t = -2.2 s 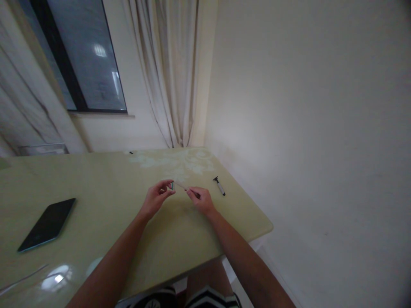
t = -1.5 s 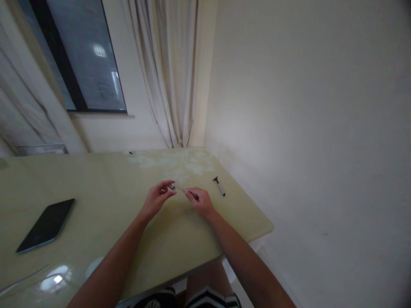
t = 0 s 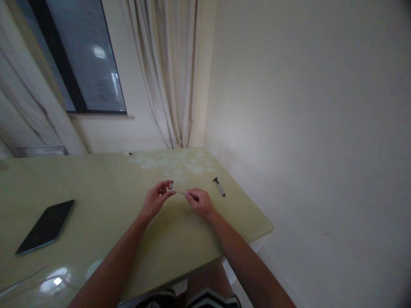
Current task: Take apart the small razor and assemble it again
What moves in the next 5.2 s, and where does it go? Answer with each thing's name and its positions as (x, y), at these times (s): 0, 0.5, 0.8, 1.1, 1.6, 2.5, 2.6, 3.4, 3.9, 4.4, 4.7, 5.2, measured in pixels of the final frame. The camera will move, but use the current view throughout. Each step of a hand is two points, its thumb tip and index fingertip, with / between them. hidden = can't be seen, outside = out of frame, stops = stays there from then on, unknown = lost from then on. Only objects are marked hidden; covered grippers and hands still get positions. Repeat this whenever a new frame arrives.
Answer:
black and silver razor handle: (220, 188) (220, 188) (220, 188) (220, 188) (220, 188) (220, 188) (220, 188) (214, 183) (168, 189) (165, 193) stops
razor blade cartridge: (171, 186) (173, 186) (173, 186) (174, 188) (195, 196) (208, 186) (208, 186) (155, 194) (156, 193) (153, 193) stops
razor blade cartridge: (215, 180) (215, 180) (215, 180) (215, 180) (215, 180) (215, 180) (215, 180) (208, 176) (165, 182) stops
white toothbrush with dark bristles: (184, 193) (187, 190) (187, 188) (185, 193) (227, 179) (228, 185) (228, 185) (231, 189) (231, 189) (231, 189) (228, 184) (176, 188)
left hand: (174, 190)/(173, 183) (175, 191)/(174, 182) (176, 191)/(174, 183) (176, 192)/(175, 184) (197, 198)/(194, 192) (211, 191)/(206, 183) (210, 190)/(206, 183) (158, 192)/(156, 190) (156, 195)/(156, 191) (154, 195)/(154, 191) stops
right hand: (186, 192)/(184, 196) (188, 191)/(186, 194) (188, 191)/(185, 193) (187, 192)/(185, 192) (228, 180)/(226, 179) (228, 184)/(228, 181) (227, 184)/(227, 181) (214, 185)/(212, 183) (169, 192)/(169, 189) (207, 181)/(207, 179) (231, 185)/(228, 183) (179, 191)/(176, 187)

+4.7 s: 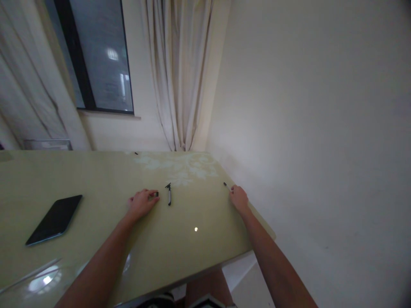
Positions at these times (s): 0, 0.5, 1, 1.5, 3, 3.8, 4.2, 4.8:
black and silver razor handle: (170, 195) (170, 195) (170, 195) (174, 191) (190, 206) (214, 187) (221, 191) (215, 190)
razor blade cartridge: (168, 186) (168, 186) (168, 186) (176, 179) (179, 198) (198, 194) (206, 190) (209, 191)
white toothbrush with dark bristles: (231, 191) (183, 190) (187, 194) stops
left hand: (157, 196)/(157, 192) (156, 197)/(156, 193) (163, 195)/(161, 200) (174, 199)/(170, 204) (180, 202)/(183, 195) (201, 199)/(199, 192) (209, 195)/(207, 191) (156, 197)/(154, 189)
right hand: (233, 192)/(231, 190) (182, 194)/(180, 190) (193, 191)/(194, 189) (191, 188)/(187, 196) (185, 197)/(183, 207) (218, 176)/(210, 181) (228, 179)/(221, 183) (220, 178)/(214, 183)

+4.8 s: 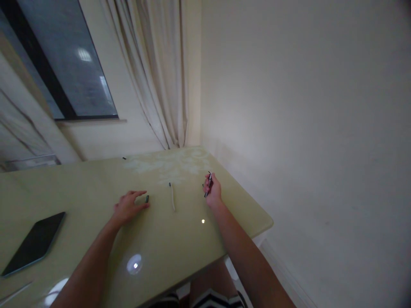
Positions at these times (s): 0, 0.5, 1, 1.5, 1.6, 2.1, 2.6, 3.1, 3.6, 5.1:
black and silver razor handle: (208, 184) (191, 196) (188, 193) (185, 202) (185, 200) (183, 198) (183, 200) (183, 200) (184, 197) (181, 194)
razor blade cartridge: (147, 199) (169, 192) (170, 193) (174, 201) (174, 199) (171, 194) (171, 195) (172, 196) (174, 192) (170, 190)
left hand: (149, 200)/(147, 192) (170, 197)/(169, 188) (173, 193)/(175, 192) (177, 199)/(179, 202) (176, 199)/(179, 197) (173, 199)/(175, 189) (174, 200)/(175, 190) (175, 201)/(176, 191) (175, 198)/(176, 188) (173, 195)/(173, 188)
right hand: (212, 171)/(207, 177) (180, 191)/(180, 193) (179, 196)/(182, 198) (179, 204)/(177, 201) (179, 203)/(177, 197) (180, 195)/(176, 202) (178, 195)/(176, 205) (177, 196)/(176, 205) (180, 194)/(175, 199) (177, 197)/(177, 195)

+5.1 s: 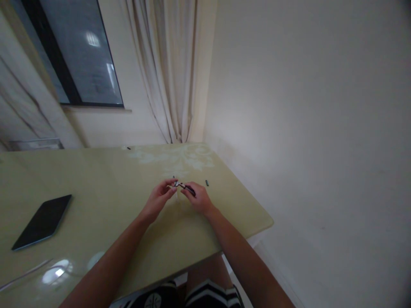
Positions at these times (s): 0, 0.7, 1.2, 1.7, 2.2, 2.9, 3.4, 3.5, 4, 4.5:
black and silver razor handle: (186, 188) (217, 181) (217, 182) stops
razor blade cartridge: (176, 183) (212, 176) stops
razor blade cartridge: (207, 183) (207, 183) (205, 183) (204, 182) (172, 184) (182, 193) (184, 193) (184, 194) (174, 183) (171, 180)
white toothbrush with dark bristles: (177, 191) (178, 188) (214, 174) (227, 170) (197, 178) (188, 183) (190, 182) (189, 183) (185, 183) (184, 184)
left hand: (178, 188)/(178, 181) (177, 195)/(172, 203) (203, 185)/(198, 191) (207, 186)/(204, 183) (176, 187)/(170, 182) (183, 193)/(180, 193) (184, 196)/(180, 194) (184, 195)/(181, 188) (175, 187)/(174, 180) (172, 184)/(172, 177)
right hand: (182, 191)/(181, 189) (215, 181)/(215, 183) (205, 175)/(202, 183) (221, 170)/(214, 179) (190, 182)/(197, 190) (180, 190)/(183, 194) (182, 188)/(186, 193) (180, 189)/(183, 194) (183, 183)/(180, 187) (183, 183)/(183, 189)

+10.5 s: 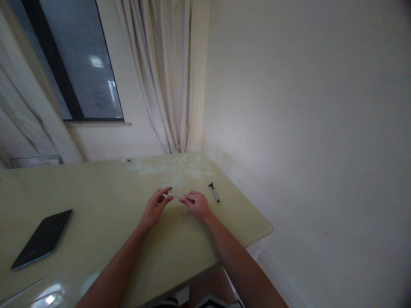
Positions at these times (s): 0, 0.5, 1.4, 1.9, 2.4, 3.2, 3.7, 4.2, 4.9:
black and silver razor handle: (215, 194) (215, 194) (215, 194) (216, 189) (201, 190) (163, 200) (163, 200) (163, 200) (171, 195)
razor blade cartridge: (211, 184) (211, 184) (211, 184) (211, 184) (194, 184) (160, 190) (160, 190) (160, 190) (174, 183)
razor blade cartridge: (171, 192) (173, 194) (206, 192) (204, 191) (154, 202) (150, 202) stops
white toothbrush with dark bristles: (182, 198) (204, 180) (226, 189) (225, 189) (225, 189) (225, 189) (208, 190) (172, 195) (173, 200)
left hand: (172, 196)/(173, 188) (174, 198)/(174, 192) (208, 195)/(205, 190) (204, 194)/(202, 190) (154, 204)/(153, 200) (151, 204)/(151, 199) (149, 204)/(150, 199) (148, 203)/(148, 197) (170, 202)/(167, 210)
right hand: (180, 197)/(182, 202) (202, 179)/(199, 186) (224, 190)/(222, 191) (214, 190)/(215, 190) (201, 192)/(200, 192) (179, 191)/(181, 189) (210, 193)/(207, 189) (172, 198)/(172, 192) (181, 191)/(181, 196)

